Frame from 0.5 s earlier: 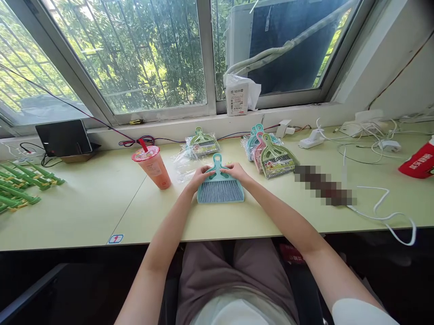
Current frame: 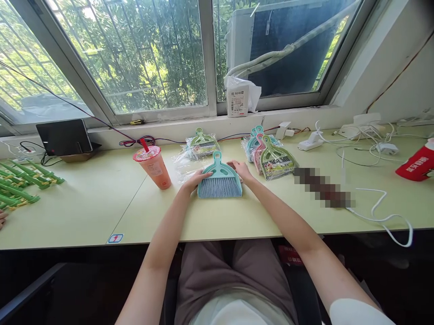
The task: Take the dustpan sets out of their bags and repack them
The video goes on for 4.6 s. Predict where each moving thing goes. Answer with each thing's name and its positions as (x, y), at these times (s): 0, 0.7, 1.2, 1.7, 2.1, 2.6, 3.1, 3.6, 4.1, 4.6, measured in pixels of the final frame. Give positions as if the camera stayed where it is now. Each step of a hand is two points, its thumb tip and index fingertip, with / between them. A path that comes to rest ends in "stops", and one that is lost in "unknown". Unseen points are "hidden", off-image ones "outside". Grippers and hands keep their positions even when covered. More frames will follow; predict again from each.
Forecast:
teal dustpan and brush set: (219, 179) (210, 166) (210, 166) (205, 162) (216, 165) (218, 164) (215, 163) (216, 165) (219, 165) (228, 160)
yellow printed label card: hidden (239, 181) (240, 182) (234, 165) (224, 168) (224, 170) (222, 169) (224, 171) (226, 168) (235, 162)
clear plastic bag: (186, 166) (186, 166) (186, 166) (186, 166) (186, 166) (186, 166) (186, 166) (186, 166) (186, 166) (181, 175)
left hand: (213, 173)/(213, 174) (203, 164)/(202, 163) (202, 164)/(201, 163) (203, 165)/(199, 161) (215, 168)/(209, 165) (221, 173)/(210, 165) (217, 171)/(206, 165) (219, 174)/(213, 165) (220, 174)/(215, 165) (199, 174)/(203, 171)
right hand: (231, 162)/(225, 164) (231, 179)/(229, 174) (232, 181)/(229, 174) (229, 165)/(231, 164) (219, 165)/(223, 165) (223, 165)/(227, 170) (226, 166)/(233, 161) (226, 168)/(229, 164) (227, 167)/(231, 163) (235, 160)/(239, 157)

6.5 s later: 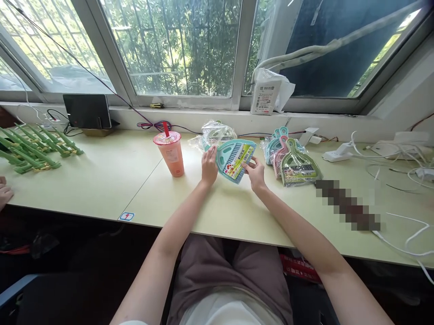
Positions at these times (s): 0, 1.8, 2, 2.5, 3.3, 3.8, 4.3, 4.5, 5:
teal dustpan and brush set: (233, 158) (238, 154) (243, 155) (244, 155) (248, 146) (240, 152) (240, 150) (239, 151) (228, 149)
yellow printed label card: (239, 162) (245, 163) (248, 164) (248, 165) (252, 154) (245, 159) (244, 159) (243, 160) (231, 157)
clear plastic bag: (212, 137) hidden (246, 148) (249, 148) (252, 143) (244, 151) (244, 154) (243, 155) (231, 151)
right hand: (242, 161)/(247, 157) (252, 160)/(252, 159) (258, 158)/(258, 158) (255, 157)/(258, 158) (253, 156)/(259, 153) (247, 160)/(252, 156) (247, 161)/(251, 155) (246, 162)/(251, 155) (247, 158)/(245, 160)

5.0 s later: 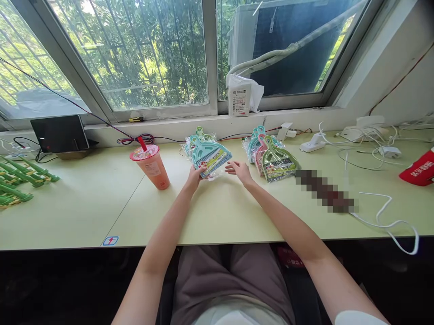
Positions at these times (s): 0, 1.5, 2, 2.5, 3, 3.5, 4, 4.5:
teal dustpan and brush set: (210, 155) (213, 158) (212, 158) (212, 157) (211, 157) (216, 160) (217, 158) (220, 155)
yellow printed label card: (214, 162) (216, 167) (216, 166) (215, 165) (214, 165) (219, 168) (220, 167) (223, 164)
clear plastic bag: (210, 158) (214, 162) (213, 160) (213, 159) (212, 160) (217, 162) (218, 161) (221, 157)
left hand: (209, 168)/(205, 163) (210, 169)/(208, 163) (210, 168)/(207, 163) (209, 169)/(206, 163) (204, 169)/(202, 166) (212, 176)/(211, 171) (214, 176)/(212, 171) (214, 166)/(211, 166)
right hand: (230, 161)/(228, 163) (226, 169)/(222, 165) (227, 168)/(221, 164) (227, 169)/(222, 163) (232, 164)/(226, 161) (234, 159)/(232, 161) (231, 160)/(232, 152) (233, 158)/(233, 157)

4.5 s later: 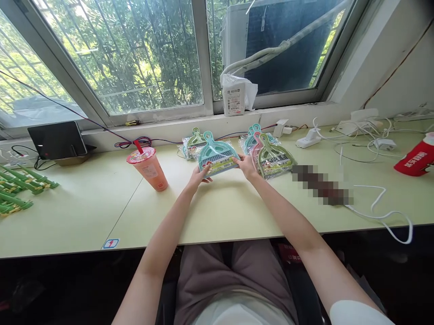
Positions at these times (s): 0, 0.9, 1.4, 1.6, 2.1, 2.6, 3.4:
teal dustpan and brush set: (217, 154) (267, 150) (292, 156) (286, 154) (279, 152) (276, 156) (273, 153)
yellow printed label card: (220, 163) (273, 166) (279, 164) (280, 164) (284, 163) (282, 166) (279, 163)
clear plastic bag: (218, 157) (268, 155) (292, 158) (286, 156) (279, 155) (277, 159) (274, 155)
left hand: (211, 166)/(209, 166) (256, 169)/(252, 169) (276, 174)/(276, 174) (274, 172)/(272, 171) (274, 171)/(269, 171) (272, 171)/(262, 161) (266, 169)/(252, 156)
right hand: (230, 157)/(230, 156) (286, 160)/(280, 149) (297, 160)/(301, 158) (293, 159)/(295, 157) (292, 160)/(291, 155) (292, 161)/(291, 156) (289, 161)/(289, 156)

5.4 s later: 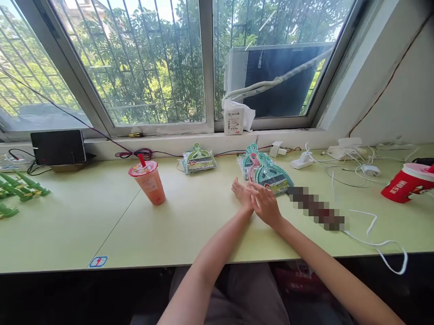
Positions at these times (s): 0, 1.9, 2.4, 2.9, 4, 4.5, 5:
green dustpan: (199, 159) (210, 160) (213, 160) (215, 164) (201, 176) (209, 172) (214, 176)
green brush with grey bristles: (199, 160) (210, 160) (213, 161) (215, 165) (202, 176) (211, 173) (215, 176)
yellow-green printed label card: (200, 165) (213, 165) (215, 166) (216, 170) (206, 179) (214, 180) (219, 183)
clear plastic bag: (199, 162) (211, 161) (214, 162) (216, 167) (203, 178) (210, 174) (214, 178)
left hand: (250, 185)/(242, 177) (205, 164)/(204, 163) (205, 163)/(204, 163) (208, 162)/(206, 160) (192, 179)/(192, 176) (199, 179)/(200, 174) (198, 177)/(202, 178)
right hand: (254, 198)/(244, 189) (245, 207)/(238, 210) (245, 207)/(239, 210) (246, 205)/(238, 208) (215, 196)/(211, 195) (220, 181)/(220, 182) (222, 182)/(226, 178)

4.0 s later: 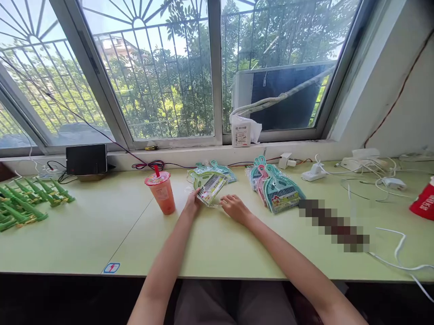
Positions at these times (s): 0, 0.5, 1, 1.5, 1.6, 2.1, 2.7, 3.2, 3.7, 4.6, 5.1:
green dustpan: (210, 186) (220, 182) (224, 187) (225, 190) (228, 188) (225, 192) (208, 188) (231, 191) (227, 194) (210, 204) (205, 191)
green brush with grey bristles: (211, 186) (221, 183) (225, 186) (227, 188) (229, 187) (227, 191) (209, 191) (234, 190) (230, 198) (239, 213) (239, 212)
yellow-green printed label card: (215, 190) (224, 190) (229, 193) (232, 196) (235, 194) (231, 198) (231, 209) hidden hidden hidden hidden
clear plastic bag: (212, 189) (220, 185) (223, 189) (193, 179) (195, 179) (182, 188) stops
left hand: (201, 189)/(202, 186) (208, 189)/(209, 184) (207, 188)/(211, 188) (184, 187)/(190, 184) (194, 187)/(201, 186) (189, 186)/(193, 189) (198, 185)/(200, 186) (229, 203)/(228, 191) (224, 192)/(226, 189) (199, 197)/(199, 196) (190, 187)/(191, 185)
right hand: (224, 206)/(220, 205) (228, 192)/(228, 192) (230, 193)/(235, 189) (234, 191)/(238, 187) (237, 190)/(241, 186) (234, 194)/(239, 192) (236, 202)/(233, 191) (230, 192)/(229, 190) (233, 191)/(236, 193) (241, 199)/(239, 197) (238, 193)/(235, 194)

